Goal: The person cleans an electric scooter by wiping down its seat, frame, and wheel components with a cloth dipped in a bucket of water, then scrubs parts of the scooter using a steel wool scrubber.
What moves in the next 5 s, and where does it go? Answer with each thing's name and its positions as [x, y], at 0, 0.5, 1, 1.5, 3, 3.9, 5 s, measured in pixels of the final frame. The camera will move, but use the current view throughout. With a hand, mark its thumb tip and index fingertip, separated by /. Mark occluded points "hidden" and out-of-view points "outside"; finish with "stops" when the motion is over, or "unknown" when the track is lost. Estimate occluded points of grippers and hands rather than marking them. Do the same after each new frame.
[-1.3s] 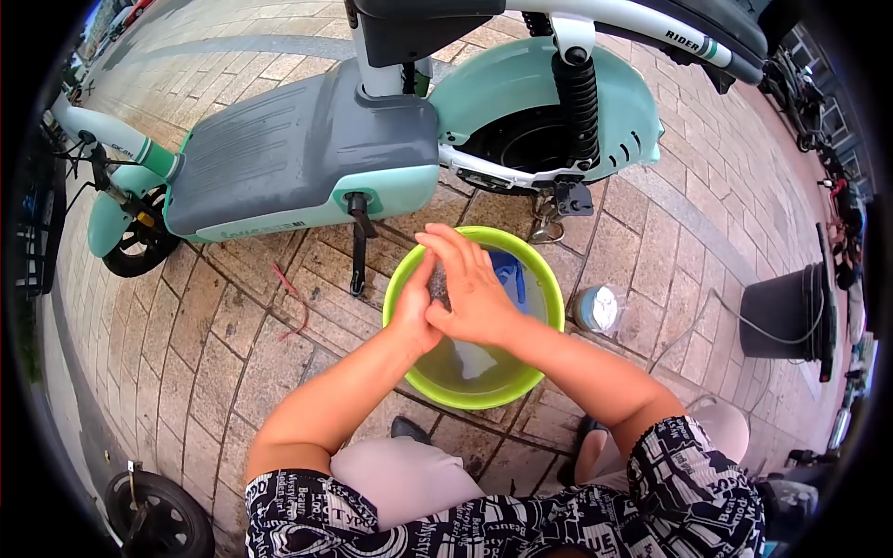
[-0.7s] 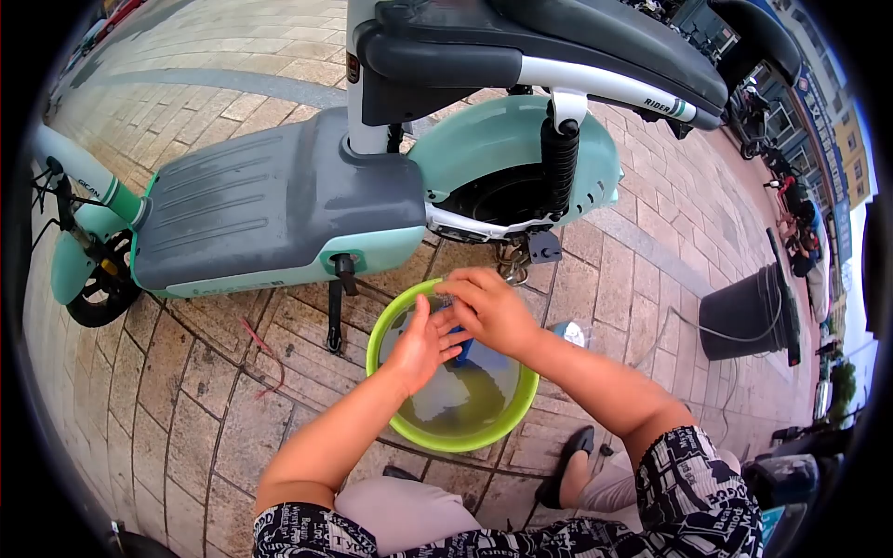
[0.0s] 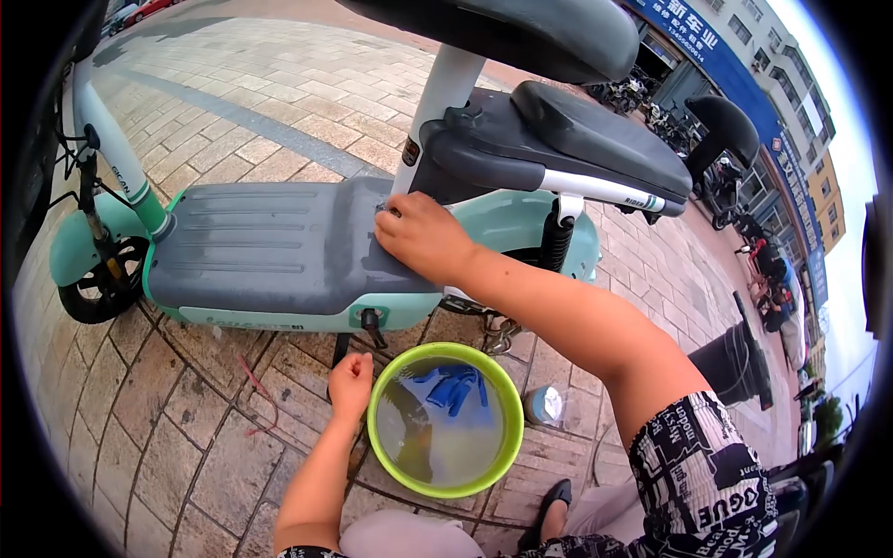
steel wool scrubber: [386, 211] [446, 406] [487, 364] [580, 104] [617, 119] [569, 146] hidden
left hand: [372, 358]/[369, 365] [349, 356]/[328, 354] [345, 358]/[337, 362] stops
right hand: [398, 246]/[379, 223] [444, 412]/[437, 395] [491, 369]/[486, 350] [586, 112]/[577, 96] [623, 122]/[620, 116] [585, 168]/[579, 154] [590, 100]/[590, 95]

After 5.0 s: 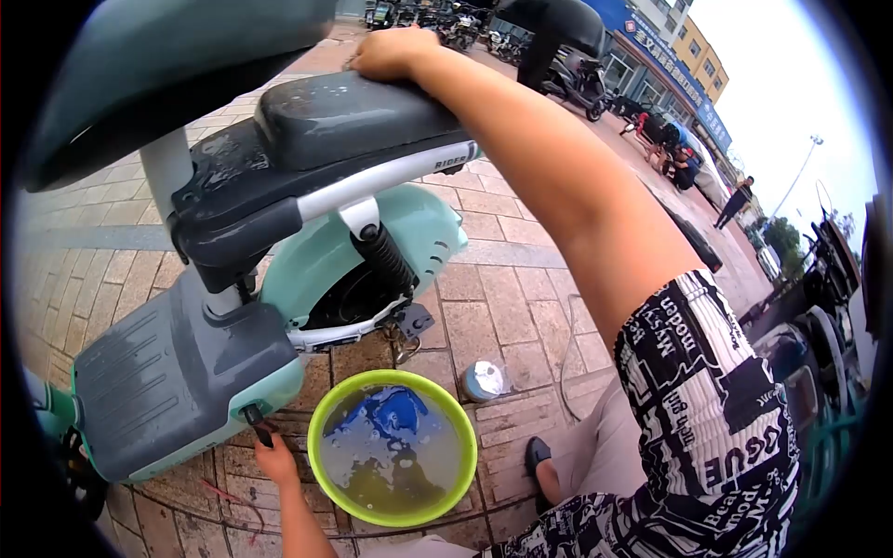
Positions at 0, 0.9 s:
right hand: [364, 64]/[369, 58] [310, 151]/[304, 128]

